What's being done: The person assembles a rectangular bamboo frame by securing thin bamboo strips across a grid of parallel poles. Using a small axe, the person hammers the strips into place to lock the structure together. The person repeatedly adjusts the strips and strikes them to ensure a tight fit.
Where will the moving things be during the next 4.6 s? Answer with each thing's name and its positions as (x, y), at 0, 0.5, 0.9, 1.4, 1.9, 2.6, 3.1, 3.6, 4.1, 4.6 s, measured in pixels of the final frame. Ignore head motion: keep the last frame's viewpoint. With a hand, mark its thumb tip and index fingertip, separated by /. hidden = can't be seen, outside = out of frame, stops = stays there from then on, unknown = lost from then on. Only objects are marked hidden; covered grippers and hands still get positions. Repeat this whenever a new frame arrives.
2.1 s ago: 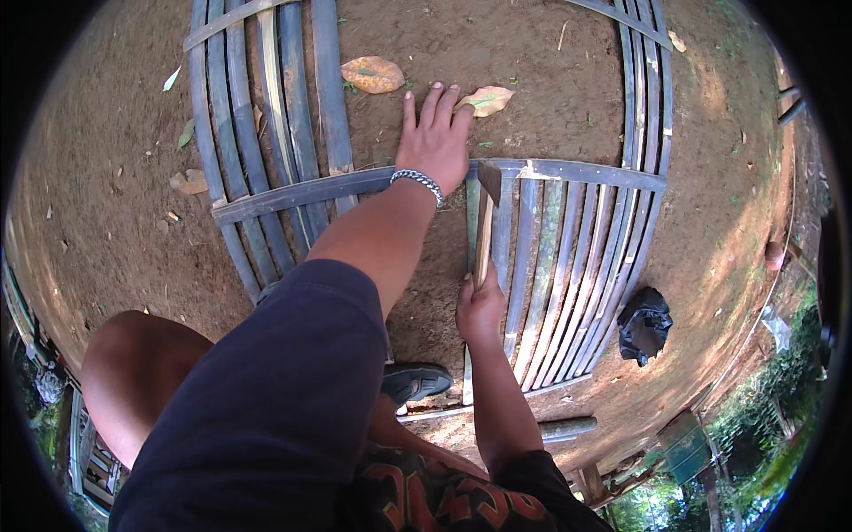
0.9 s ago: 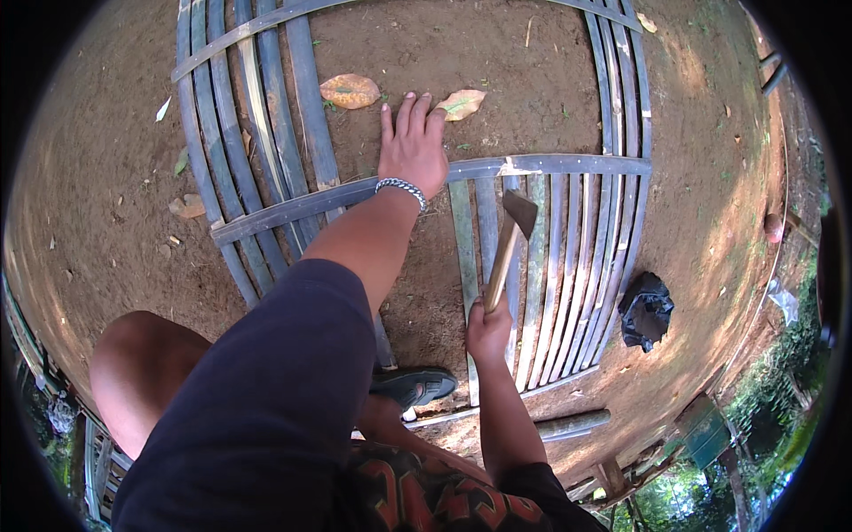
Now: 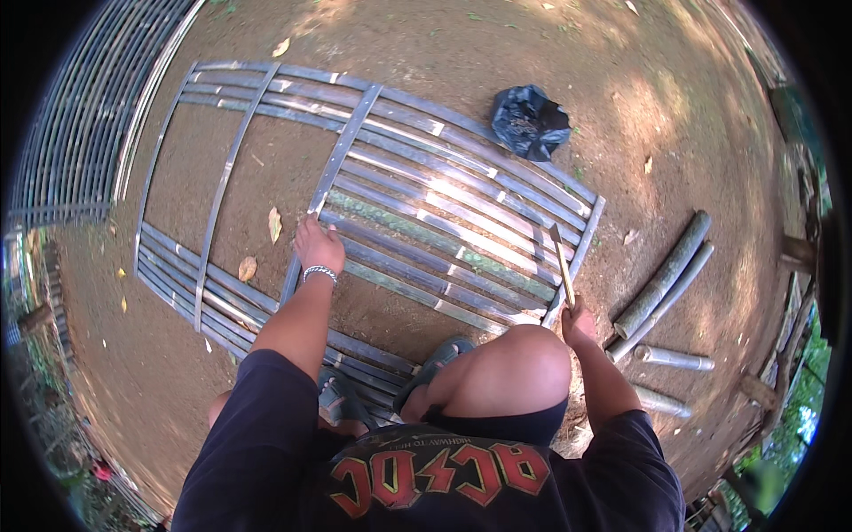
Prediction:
small axe with wooden handle: (562, 262) (568, 285) (548, 405) (498, 441) (499, 443) (603, 391) (534, 364) (556, 360) (570, 334) (571, 331)
left hand: (331, 229)/(312, 215) (487, 167)/(484, 156) (515, 120)/(519, 116) (521, 113)/(521, 106) (525, 89)/(523, 82) (532, 382)/(532, 372) (475, 384)/(478, 380) (483, 339)/(485, 339) (482, 327)/(486, 329) (483, 327)/(487, 328)
right hand: (565, 309)/(571, 302) (550, 320)/(554, 316) (509, 424)/(509, 424) (460, 459)/(462, 460) (458, 459)/(461, 460) (532, 407)/(538, 411) (480, 386)/(488, 386) (508, 362)/(512, 367) (528, 343)/(532, 344) (527, 340)/(532, 342)

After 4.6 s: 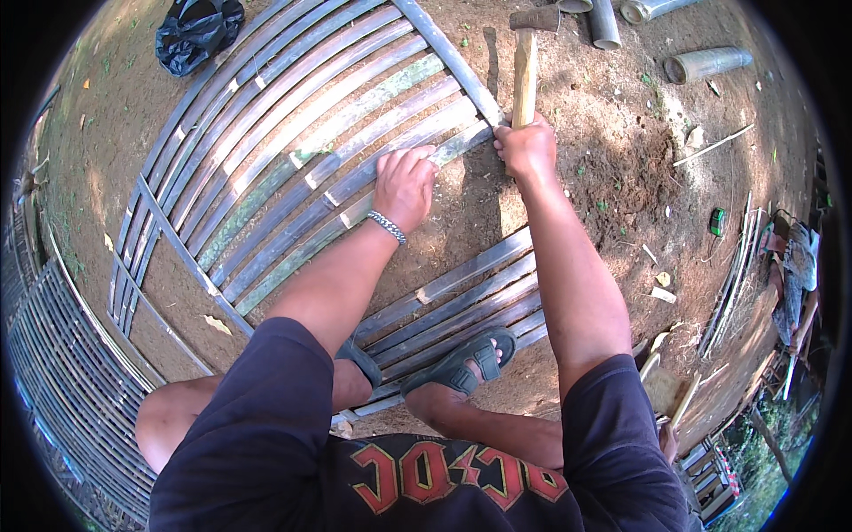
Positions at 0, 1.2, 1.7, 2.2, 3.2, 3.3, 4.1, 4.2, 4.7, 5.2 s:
small axe with wooden handle: (526, 64) (521, 70) (535, 79) (532, 141) (519, 178) (515, 173) (526, 179) (509, 172) (516, 175) (584, 111)
left hand: (429, 174)/(432, 172) (486, 127)/(485, 123) (489, 127)/(489, 125) (493, 128)/(493, 127) (490, 133)/(490, 128) (490, 133)/(489, 128) (491, 134)/(490, 130) (492, 133)/(489, 129) (490, 136)/(490, 129) (492, 127)/(494, 124)
right hand: (498, 128)/(507, 123) (492, 135)/(508, 127) (494, 137)/(508, 127) (502, 201)/(513, 190) (505, 235)/(525, 210) (506, 235)/(526, 208) (502, 237)/(520, 209) (502, 236)/(518, 207) (505, 237)/(519, 210) (536, 141)/(543, 142)

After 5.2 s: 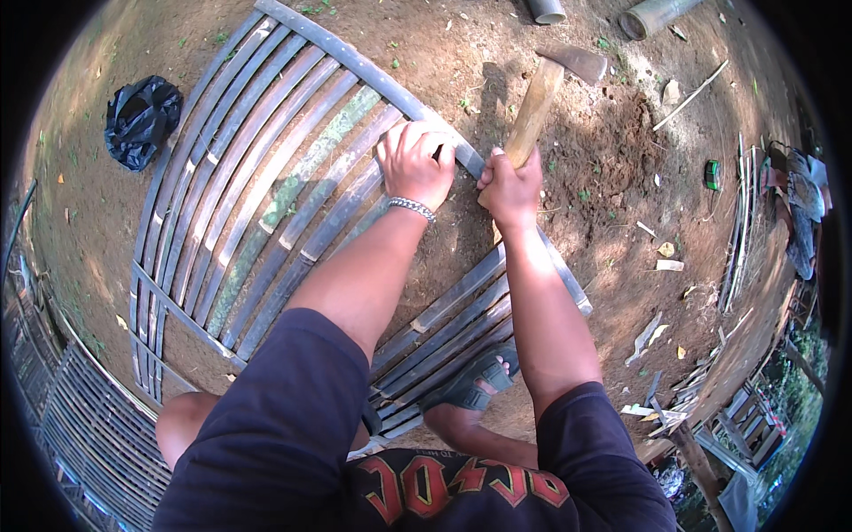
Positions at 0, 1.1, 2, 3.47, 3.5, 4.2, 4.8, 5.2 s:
small axe with wooden handle: (539, 100) (484, 180) (591, 208) (574, 246) (560, 253) (480, 183) (566, 206) (614, 298)
right hand: (495, 146)/(504, 145) (481, 253)/(499, 222) (498, 253)/(520, 225) (491, 251)/(508, 227) (488, 254)/(505, 230) (483, 252)/(492, 236) (541, 276)/(548, 269) (608, 355)/(615, 339)

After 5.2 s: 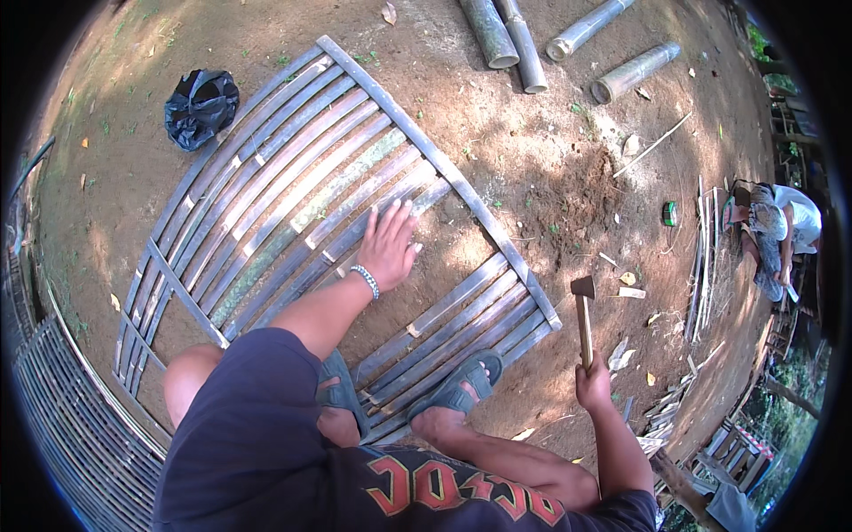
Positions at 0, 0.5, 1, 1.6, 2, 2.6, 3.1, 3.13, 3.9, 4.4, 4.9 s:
small axe with wooden handle: (583, 317) (575, 306) (573, 316) (572, 312) (606, 374) (614, 409) (577, 303) (574, 298) (505, 299) (529, 312) (522, 321)
black plastic bag: (201, 108) (201, 108) (201, 108) (249, 101) (266, 110) (307, 150) (313, 163) (318, 166) (308, 149) stops
left hand: (410, 244)/(413, 216) (400, 235)/(398, 215) (226, 130)/(201, 137) (225, 108)/(233, 89) (259, 137)/(259, 123) (277, 159)/(282, 136) (393, 266)/(412, 218) (398, 279)/(417, 231) (448, 531)/(423, 513) (520, 433)/(516, 404) (543, 442)/(542, 413)
right hand: (580, 366)/(586, 353) (577, 357)/(583, 345) (584, 365)/(588, 352) (585, 369)/(592, 353) (595, 425)/(604, 418) (593, 437)/(603, 431) (588, 312)/(587, 297) (584, 307)/(582, 291) (531, 294)/(520, 281) (553, 321)/(548, 296) (547, 339)/(544, 316)

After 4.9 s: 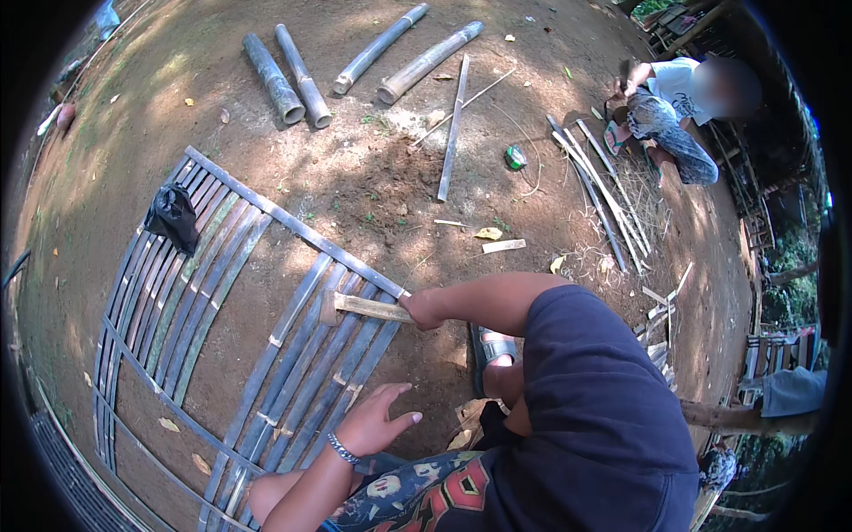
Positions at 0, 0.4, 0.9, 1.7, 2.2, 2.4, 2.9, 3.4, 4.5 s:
thin bamboo strip: (454, 128) (460, 121) (461, 123) (475, 121) (242, 202) (206, 321) (232, 366) (237, 419) (258, 400)
left hand: (416, 417)/(406, 386) (372, 416)/(351, 402) (387, 410)/(369, 397) (388, 407)/(371, 392) (257, 381)/(237, 360) (160, 424)/(138, 413) (148, 474)/(127, 484) (146, 488)/(143, 479) (150, 480)/(145, 464)
right hand: (419, 325)/(411, 306) (434, 196)/(440, 184) (437, 186)/(452, 176) (455, 194)/(469, 192) (416, 272)/(412, 253) (422, 298)/(414, 283) (422, 294)/(412, 282) (424, 281)/(416, 273) (435, 271)/(423, 263)

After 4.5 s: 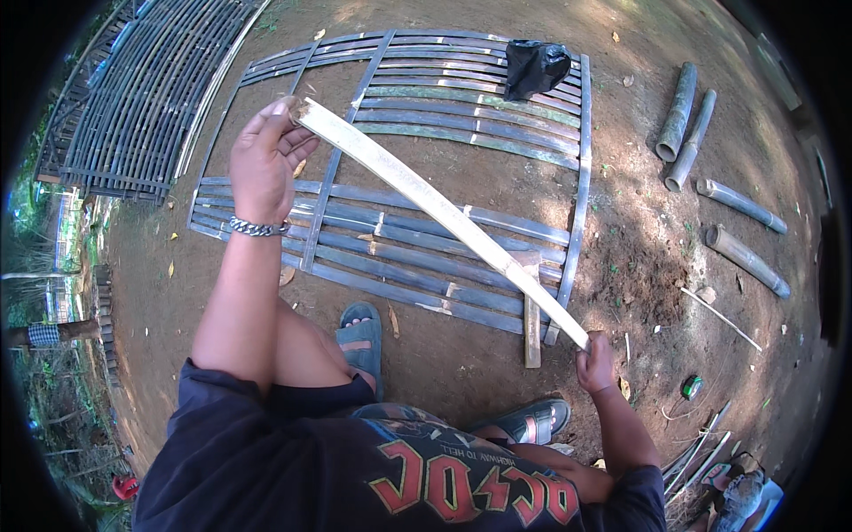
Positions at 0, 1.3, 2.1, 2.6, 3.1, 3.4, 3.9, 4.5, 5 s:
thin bamboo strip: (453, 219) (536, 276) (524, 298) (518, 301) (496, 304) (470, 279) (439, 289) (431, 295) (419, 276)
left hand: (280, 108)/(295, 101) (377, 215)/(372, 208) (387, 261)/(397, 244) (391, 261)/(399, 243) (387, 274)/(400, 256) (378, 267)/(388, 248) (388, 287)/(400, 267) (317, 265)/(323, 255) (315, 256)/(321, 256)
right hand: (582, 352)/(587, 338) (590, 329)/(597, 316) (610, 344)/(619, 331) (642, 358)/(638, 350) (643, 355)/(640, 368) (672, 395)/(672, 400) (547, 332)/(561, 291) (551, 336)/(552, 311) (541, 309)/(538, 283)

